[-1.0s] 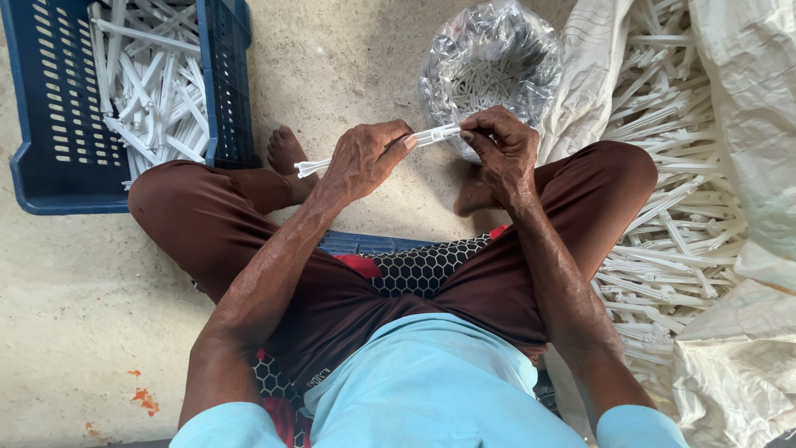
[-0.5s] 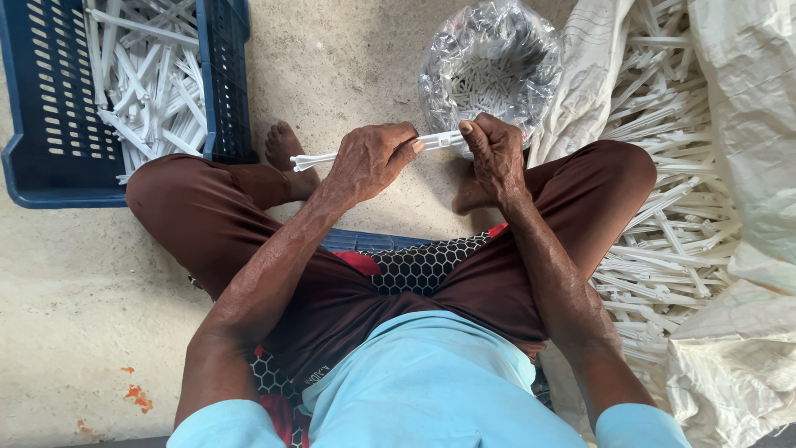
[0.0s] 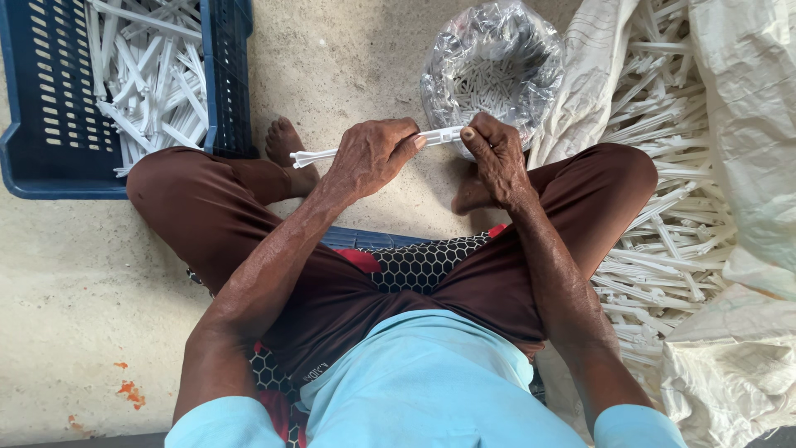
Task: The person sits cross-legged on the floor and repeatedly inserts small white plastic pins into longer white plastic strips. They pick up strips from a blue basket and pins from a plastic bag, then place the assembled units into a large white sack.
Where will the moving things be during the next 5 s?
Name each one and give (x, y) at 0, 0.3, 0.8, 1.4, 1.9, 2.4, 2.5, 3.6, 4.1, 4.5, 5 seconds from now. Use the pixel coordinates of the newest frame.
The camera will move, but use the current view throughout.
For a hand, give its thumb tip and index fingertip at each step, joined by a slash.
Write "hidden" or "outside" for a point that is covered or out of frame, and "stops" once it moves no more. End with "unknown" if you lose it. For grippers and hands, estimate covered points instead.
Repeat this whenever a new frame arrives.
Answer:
right hand: (463, 130)/(474, 148) (479, 132)/(476, 139) (464, 127)/(469, 144) (476, 129)/(469, 148) (465, 130)/(469, 155) (467, 127)/(469, 149) (471, 132)/(474, 143) (465, 127)/(471, 146) (461, 132)/(467, 149) (453, 128)/(465, 145) (452, 126)/(462, 148)

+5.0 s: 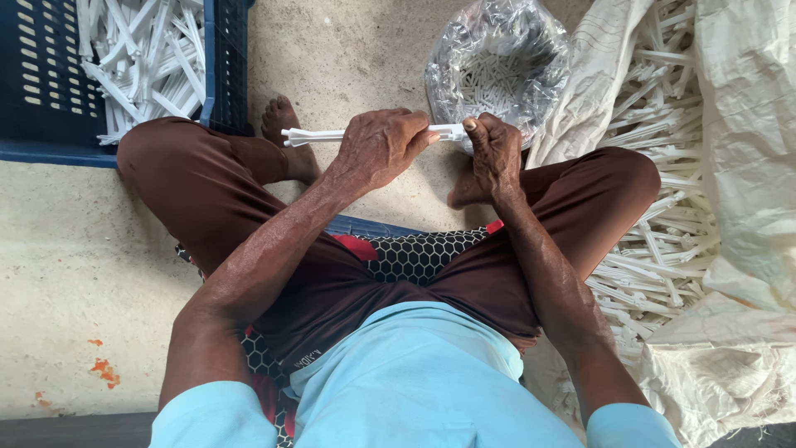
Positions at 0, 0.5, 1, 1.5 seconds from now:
left hand: (437, 138)/(417, 141) (435, 140)/(416, 138) (435, 136)/(414, 134) (422, 120)/(401, 119)
right hand: (467, 119)/(473, 142) (471, 122)/(473, 150) (471, 121)/(472, 144) (488, 110)/(475, 136)

